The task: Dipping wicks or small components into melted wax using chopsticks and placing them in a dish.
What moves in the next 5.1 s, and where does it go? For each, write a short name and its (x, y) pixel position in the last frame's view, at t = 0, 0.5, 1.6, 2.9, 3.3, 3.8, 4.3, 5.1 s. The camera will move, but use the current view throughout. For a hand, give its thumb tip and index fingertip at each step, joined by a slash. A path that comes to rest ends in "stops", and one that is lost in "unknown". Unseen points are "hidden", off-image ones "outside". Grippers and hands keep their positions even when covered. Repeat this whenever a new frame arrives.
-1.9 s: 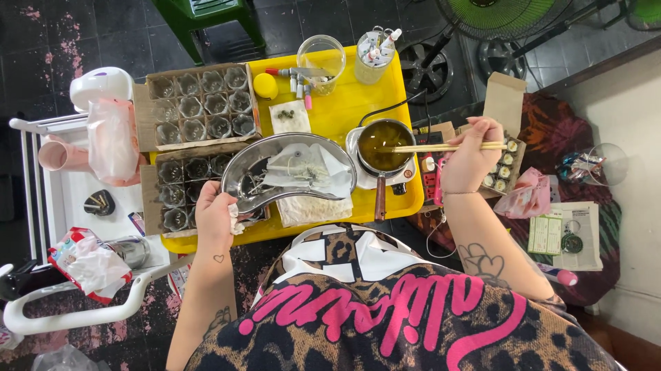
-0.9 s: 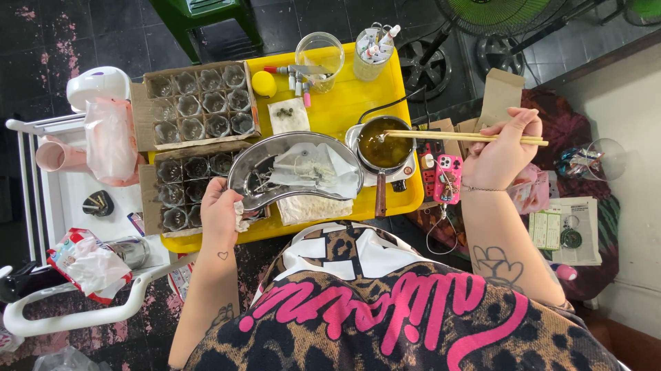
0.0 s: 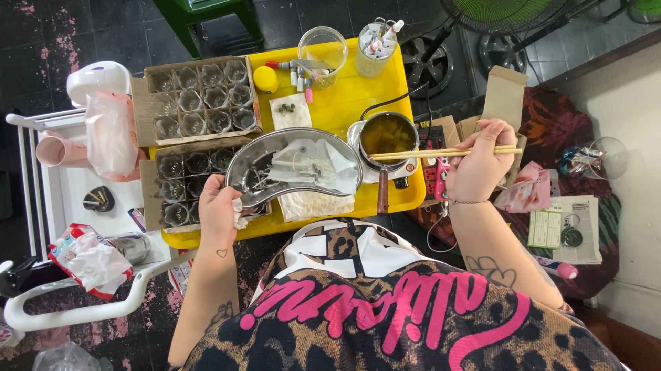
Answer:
pair of wooden chopsticks: (446, 153) (446, 146) (424, 168) (431, 157) (445, 147) (428, 165) (435, 155) (445, 146)
left hand: (235, 190)/(232, 181) (242, 193)/(238, 183) (230, 192)/(226, 184) (234, 189)/(231, 183) (235, 191)/(231, 184) (236, 190)/(233, 183) (237, 191)/(233, 183) (247, 183)/(245, 175)
right hand: (500, 121)/(484, 127) (510, 113)/(492, 118) (408, 179)/(408, 167) (441, 145)/(433, 141) (479, 133)/(467, 129) (419, 156)/(417, 149) (451, 138)/(446, 132) (471, 123)/(464, 119)

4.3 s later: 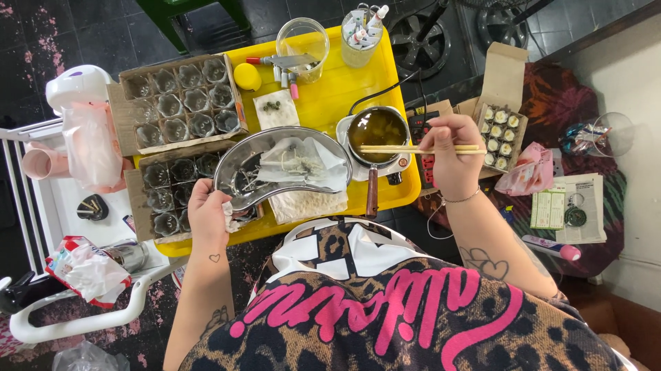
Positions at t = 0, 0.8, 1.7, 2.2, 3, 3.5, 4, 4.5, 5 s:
pair of wooden chopsticks: (422, 149) (432, 139) (419, 149) (432, 141) (428, 147) (426, 149) (431, 148) (440, 139) (448, 133)
left hand: (225, 194)/(220, 186) (234, 185)/(232, 177) (235, 188)/(231, 179) (235, 187)/(232, 180) (234, 189)/(231, 180) (234, 188)/(231, 180) (234, 188)/(232, 181) (232, 189)/(230, 181) (226, 192)/(222, 185)
right hand: (438, 131)/(434, 125) (458, 114)/(451, 110) (425, 133)/(423, 124) (459, 117)/(453, 112) (435, 129)/(434, 121) (429, 130)/(427, 121) (436, 127)/(433, 121) (457, 120)/(451, 113) (442, 112)/(443, 97)

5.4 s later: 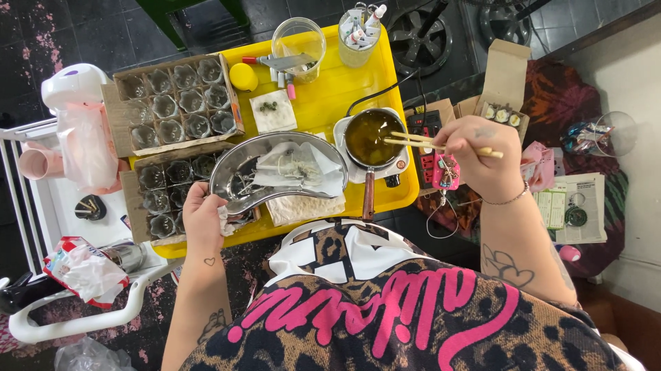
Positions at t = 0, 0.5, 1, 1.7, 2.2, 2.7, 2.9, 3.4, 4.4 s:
pair of wooden chopsticks: (444, 145) (448, 149) (439, 141) (452, 132) (441, 148) (433, 152) (442, 155) (444, 141) (436, 159)
right hand: (454, 134)/(450, 149) (450, 138)/(447, 147) (455, 116)/(445, 124) (523, 106)/(498, 115) (456, 136)/(445, 138) (464, 128)/(451, 131) (473, 131)/(461, 132) (472, 133)/(456, 131) (441, 155)/(434, 147)

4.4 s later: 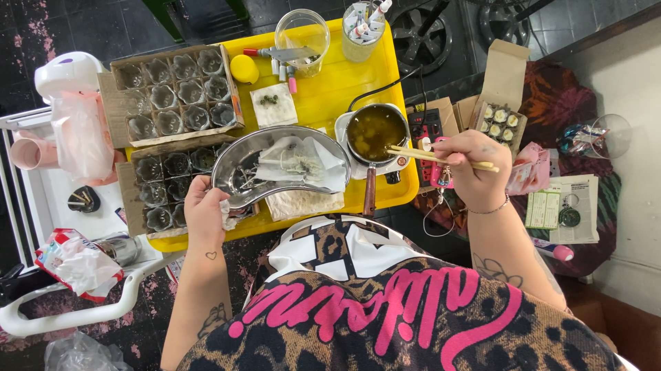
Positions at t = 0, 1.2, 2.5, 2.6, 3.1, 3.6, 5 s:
pair of wooden chopsticks: (442, 158) (434, 140) (414, 142) (413, 140) (419, 130) (424, 136) (444, 131)
small wick with metal tab: hidden hidden hidden hidden hidden (352, 136) (365, 128)
right hand: (448, 154)/(439, 145) (434, 142)/(429, 136) (404, 153)/(403, 145) (409, 144)/(405, 139) (447, 117)/(429, 122) (479, 113)/(456, 123) (513, 113)/(489, 120)

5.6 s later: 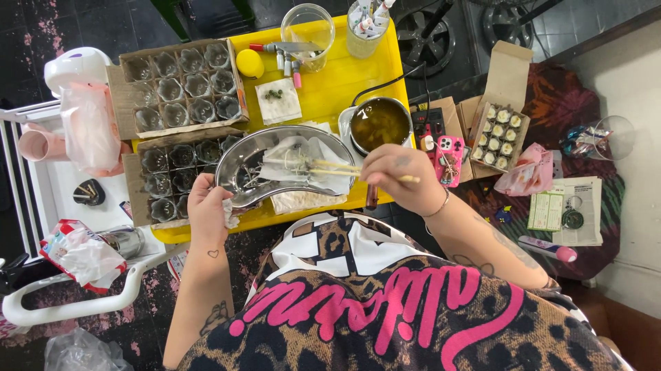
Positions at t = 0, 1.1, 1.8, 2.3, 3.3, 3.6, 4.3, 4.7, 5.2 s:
pair of wooden chopsticks: (366, 172) (425, 152) (432, 156) (418, 151) (431, 141) (432, 139) (452, 131) (440, 138) (405, 161)
small wick with metal tab: hidden hidden hidden hidden (356, 137) (360, 135) (374, 120) (356, 136) hidden
right hand: (371, 172)/(371, 173) (427, 141)/(424, 141) (446, 164)/(437, 152) (418, 143)/(417, 143) (489, 119)/(474, 121) (491, 118)/(476, 121) (521, 114)/(503, 117) (509, 114)/(491, 117) (431, 153)/(426, 140)

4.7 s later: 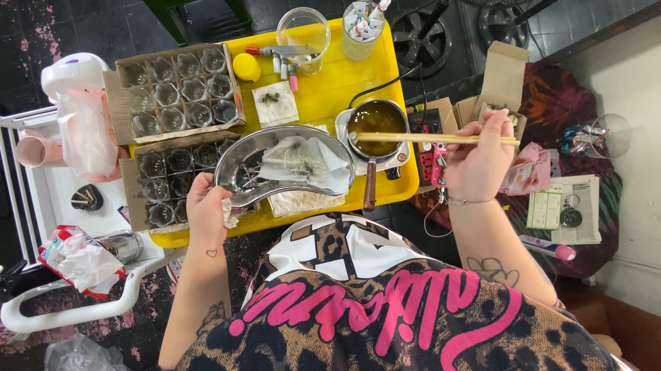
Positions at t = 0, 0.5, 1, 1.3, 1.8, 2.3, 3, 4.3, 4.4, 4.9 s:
steel kidney dish: (284, 161) (283, 162) (274, 162) (276, 162) (278, 161) (279, 161) (279, 161) (281, 158) (280, 157) (280, 145)
pair of wooden chopsticks: (437, 138) (402, 162) (422, 163) (418, 157) (435, 143) (424, 155) (429, 148) stops
small crumpled white tissue: (229, 214) (228, 216) (220, 218) (221, 218) (223, 216) (225, 216) (224, 217) (226, 213) (225, 211) (224, 198)
left hand: (225, 190)/(223, 180) (225, 191)/(221, 182) (216, 195)/(212, 186) (217, 193)/(212, 187) (220, 193)/(215, 185) (221, 192)/(217, 184) (220, 193)/(215, 185) (221, 190)/(217, 182) (221, 187)/(217, 179) (221, 174)/(217, 165)
right hand: (504, 114)/(486, 117) (428, 154)/(422, 140) (411, 167)/(411, 155) (414, 148)/(415, 142) (460, 126)/(457, 123) (429, 145)/(432, 129) (427, 138)/(429, 127) (453, 131)/(453, 116) (452, 134)/(455, 115) (454, 138)/(458, 116)

